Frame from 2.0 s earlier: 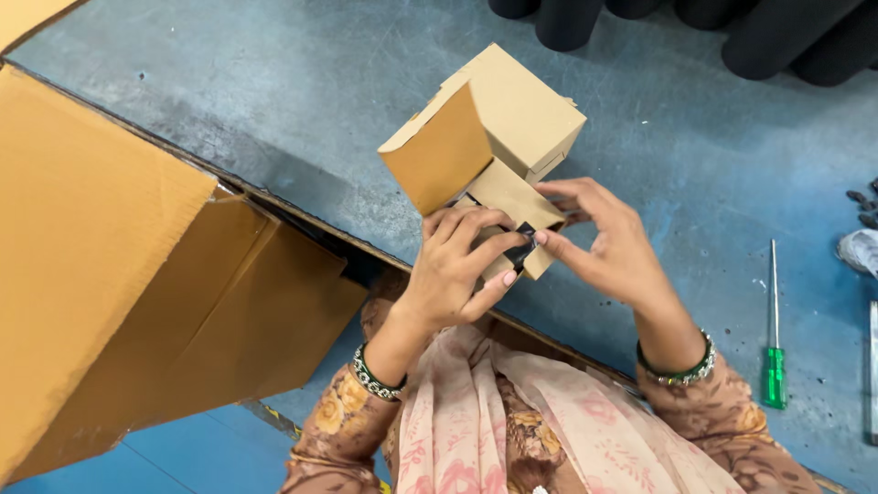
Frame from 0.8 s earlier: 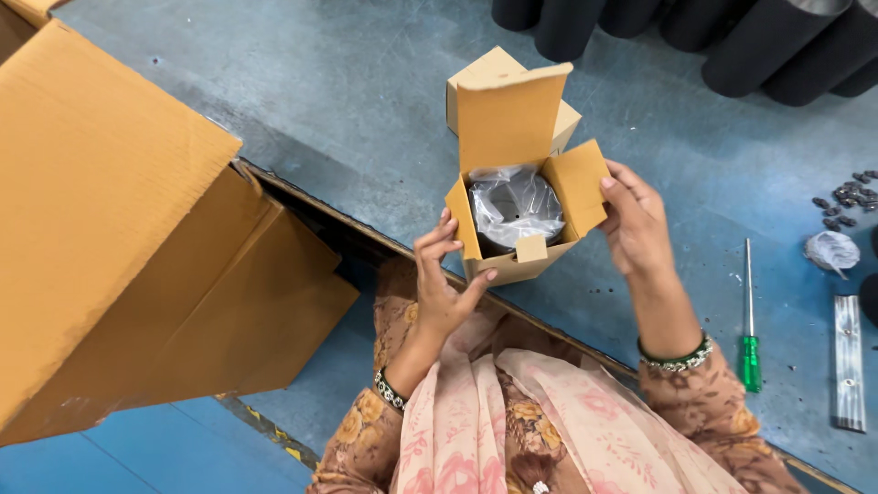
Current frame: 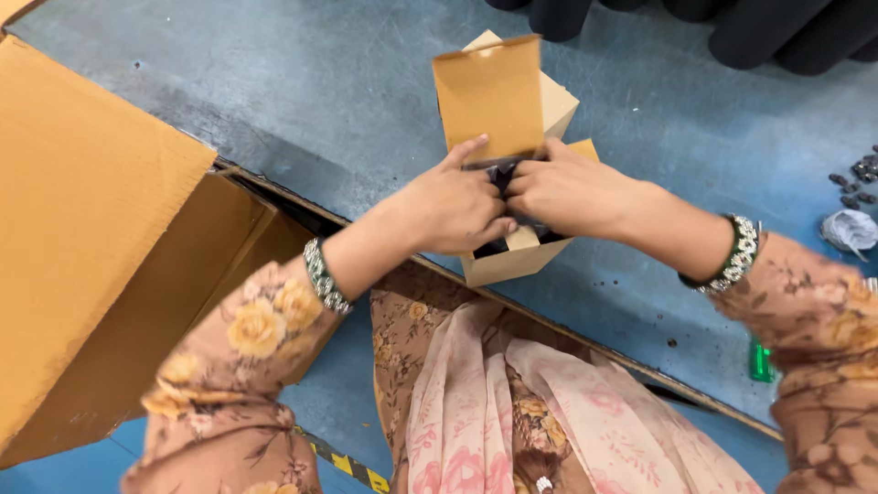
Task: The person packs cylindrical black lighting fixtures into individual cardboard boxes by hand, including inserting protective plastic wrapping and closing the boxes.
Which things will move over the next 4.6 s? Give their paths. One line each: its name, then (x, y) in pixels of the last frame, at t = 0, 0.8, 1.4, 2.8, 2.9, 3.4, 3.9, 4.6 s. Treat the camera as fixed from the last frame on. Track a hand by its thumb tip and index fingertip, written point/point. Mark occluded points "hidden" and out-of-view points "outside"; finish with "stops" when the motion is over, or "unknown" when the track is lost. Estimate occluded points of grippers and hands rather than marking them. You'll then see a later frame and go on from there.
small cardboard box: (514, 226) (522, 220) (515, 218) (517, 221) (516, 221) (517, 227) (520, 220) (497, 212)
black cylindrical light fixture: (505, 185) (505, 185) (505, 185) (514, 231) (513, 231) (504, 235) (515, 229) (588, 190)
clear plastic bag: (502, 178) (526, 238) (525, 240) (511, 214) (510, 214) (506, 214) (518, 207) (548, 255)
left hand: (509, 227)/(483, 225) (473, 238)/(484, 227) (527, 274)/(516, 249) (516, 285)/(518, 282) (515, 287)/(517, 283) (514, 289)/(516, 283) (523, 280)/(476, 217) (596, 287)/(508, 173)
right hand: (536, 216)/(519, 217) (598, 239)/(590, 243) (564, 257)/(564, 228) (560, 266)/(541, 251) (552, 266)/(544, 252) (532, 290)/(534, 269) (532, 283)/(523, 264) (613, 248)/(603, 238)

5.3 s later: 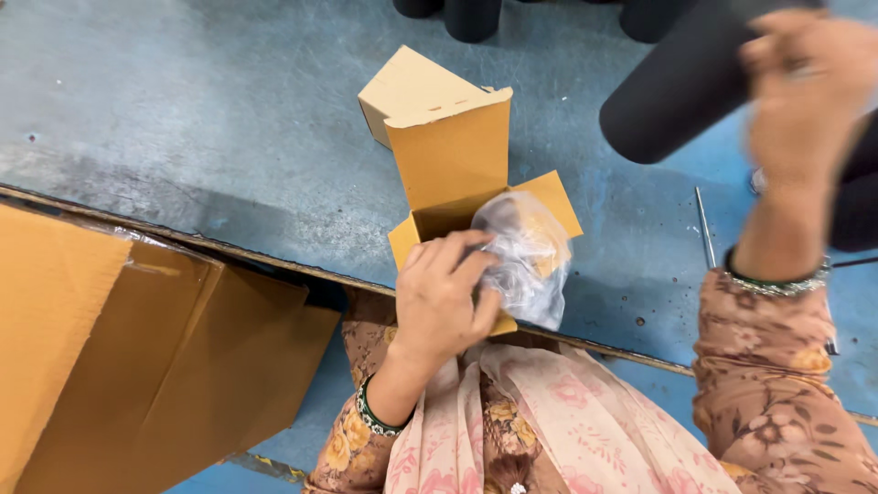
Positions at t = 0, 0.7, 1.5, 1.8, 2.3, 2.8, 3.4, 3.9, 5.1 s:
small cardboard box: (466, 226) (444, 212) (470, 239) (469, 245) (463, 249) (460, 246) (453, 250) (454, 249) (543, 271)
black cylindrical light fixture: (683, 82) (556, 121) (566, 131) stops
clear plastic bag: (524, 258) (497, 234) (488, 251) (499, 276) (492, 282) (484, 289) hidden hidden hidden
left hand: (487, 283)/(489, 263) (500, 272)/(481, 243) (424, 249)/(419, 209) (437, 251)/(407, 201) (429, 294)/(438, 253) (457, 298)/(464, 276) (461, 310)/(466, 280) (454, 308)/(466, 282) (423, 362)/(431, 318)
right hand: (719, 75)/(714, 65) (551, 142)/(554, 126) (509, 222)/(486, 181) (487, 241)/(483, 183) (548, 247)/(559, 215) (512, 310)/(507, 314) (501, 304)/(504, 302) (497, 305)/(488, 296) (542, 347)/(500, 264)

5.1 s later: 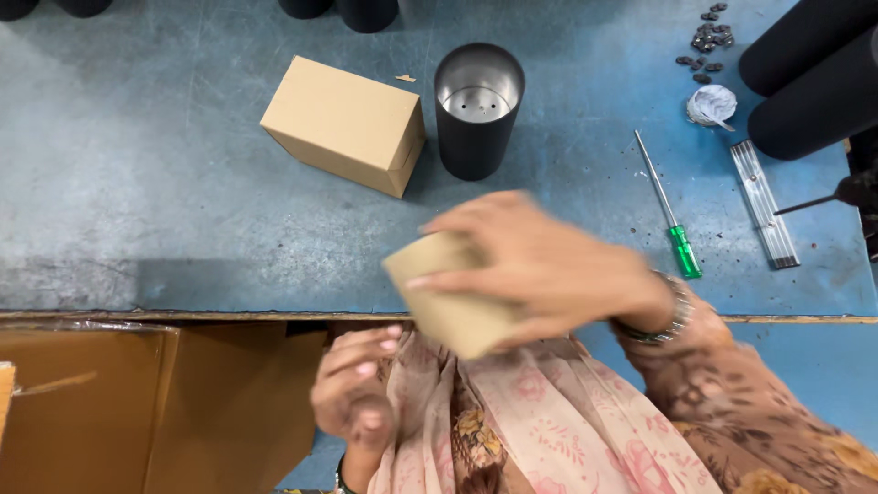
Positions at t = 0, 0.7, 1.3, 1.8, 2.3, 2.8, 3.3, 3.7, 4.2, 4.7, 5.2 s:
small cardboard box: (456, 292) (659, 39) (632, 50) stops
small cardboard box: (347, 126) (347, 126) (347, 126) (347, 126) (347, 126) (347, 126) (347, 126) (438, 166) (511, 213) (421, 217) (420, 221)
black cylindrical light fixture: (477, 110) (477, 110) (477, 110) (475, 106) (227, 300) (62, 188) (48, 205) stops
left hand: (370, 407)/(368, 358) (419, 326)/(416, 311) (432, 291)/(422, 269) (510, 133)/(480, 41) (270, 305)/(169, 253) (89, 159)/outside (317, 112)/(266, 81) (413, 186)/(368, 139) (366, 270)/(354, 251) (341, 276)/(335, 263) (376, 282)/(346, 258)
right hand: (492, 352)/(422, 286) (630, 84)/(714, 55) (601, 151)/(680, 112) (502, 328)/(501, 307) (485, 347)/(473, 329) (491, 335)/(482, 322) (494, 337)/(487, 326) (487, 324)/(505, 286) (454, 245)/(438, 168) (432, 276)/(458, 214) (435, 286)/(480, 224)

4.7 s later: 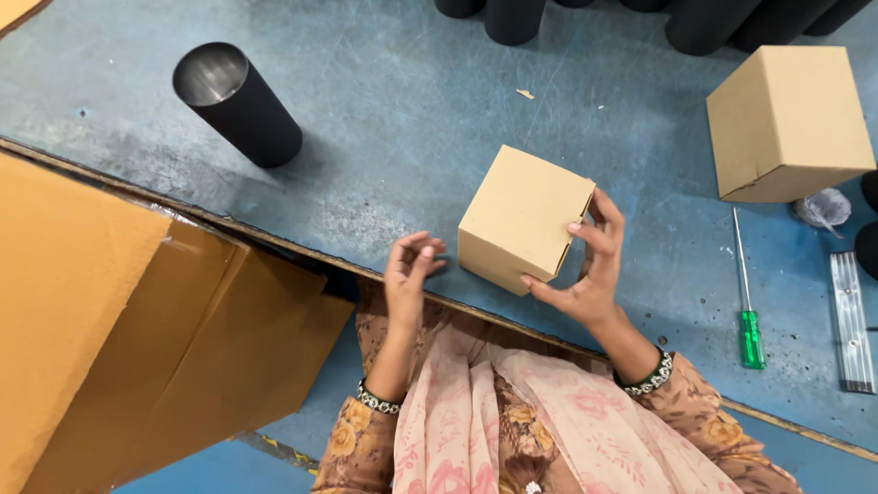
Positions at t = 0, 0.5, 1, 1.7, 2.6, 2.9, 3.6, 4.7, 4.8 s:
small cardboard box: (524, 220) (521, 223) (512, 218) (508, 223) (524, 245) (518, 241) (512, 240) (497, 231) (499, 230)
clear plastic bag: hidden hidden hidden hidden hidden (488, 224) (488, 224) (499, 197) (502, 196)
left hand: (428, 250)/(426, 237) (483, 260)/(466, 229) (573, 233)/(581, 163) (385, 161)/(402, 154) (519, 262)/(524, 238) (479, 288)/(473, 278) (467, 304)/(479, 282) (500, 257)/(487, 243) (500, 259)/(483, 246)
right hand: (521, 275)/(573, 225) (520, 285)/(588, 240) (525, 282)/(575, 245) (516, 286)/(577, 247) (540, 248)/(552, 204) (539, 247)/(544, 202) (589, 206)/(575, 173) (539, 247)/(512, 227) (539, 249)/(522, 234)

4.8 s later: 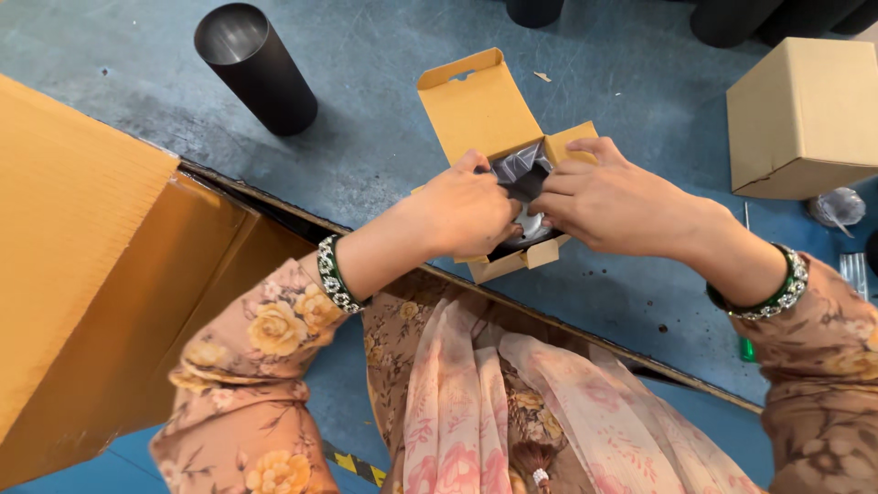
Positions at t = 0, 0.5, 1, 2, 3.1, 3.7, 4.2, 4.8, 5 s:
small cardboard box: (516, 206) (518, 207) (519, 208) (499, 221) (536, 190) (518, 202) (516, 195) (508, 206) (516, 212)
black cylindrical light fixture: (525, 209) (525, 209) (533, 202) (426, 93) (280, 86) (272, 93) stops
clear plastic bag: (521, 172) (534, 178) (538, 191) (502, 207) (502, 207) (539, 201) (513, 201) (513, 201) hidden
left hand: (514, 236)/(497, 223) (488, 238)/(488, 238) (491, 248)/(504, 232) (319, 106)/(319, 85) (297, 74)/(280, 50) (521, 197)/(519, 193) (411, 112)/(422, 54) (494, 179)/(492, 125) (487, 178)/(490, 169)
right hand: (555, 228)/(538, 211) (582, 238)/(581, 236) (535, 268)/(554, 178) (506, 248)/(528, 182) (529, 256)/(545, 216) (517, 259)/(539, 206) (517, 262)/(561, 190) (513, 260)/(531, 200) (518, 259)/(526, 190)

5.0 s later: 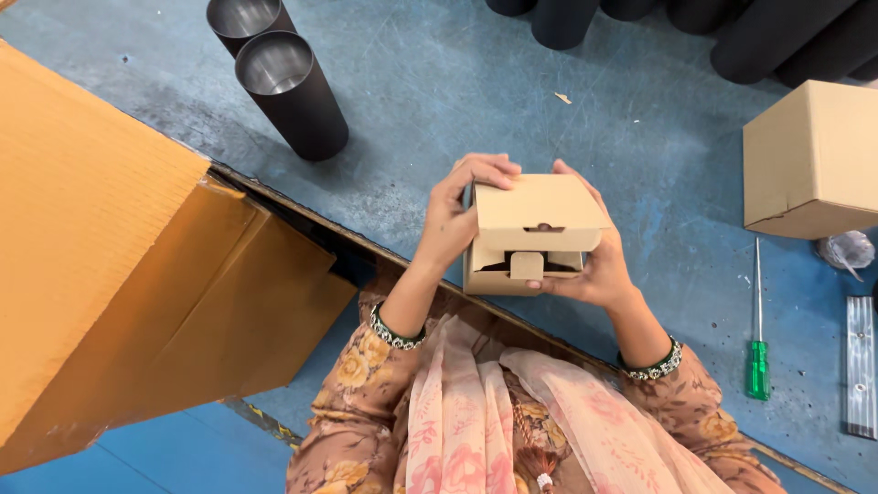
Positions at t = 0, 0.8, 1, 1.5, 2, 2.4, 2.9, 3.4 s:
small cardboard box: (532, 231) (535, 202) (536, 202) (530, 204) (531, 206) (531, 207) (532, 197) (611, 152)
left hand: (504, 195)/(508, 186) (528, 245)/(542, 223) (527, 247)/(543, 225) (534, 283)/(537, 239) (545, 286)/(535, 244) (547, 286)/(536, 242) (547, 281)/(537, 241) (464, 287)/(455, 254)
right hand: (530, 277)/(542, 209) (541, 277)/(565, 282) (537, 284)/(566, 280) (546, 276)/(569, 269) (546, 276)/(552, 262) (545, 264)/(562, 255) (541, 252)/(554, 220) (623, 235)/(668, 137)

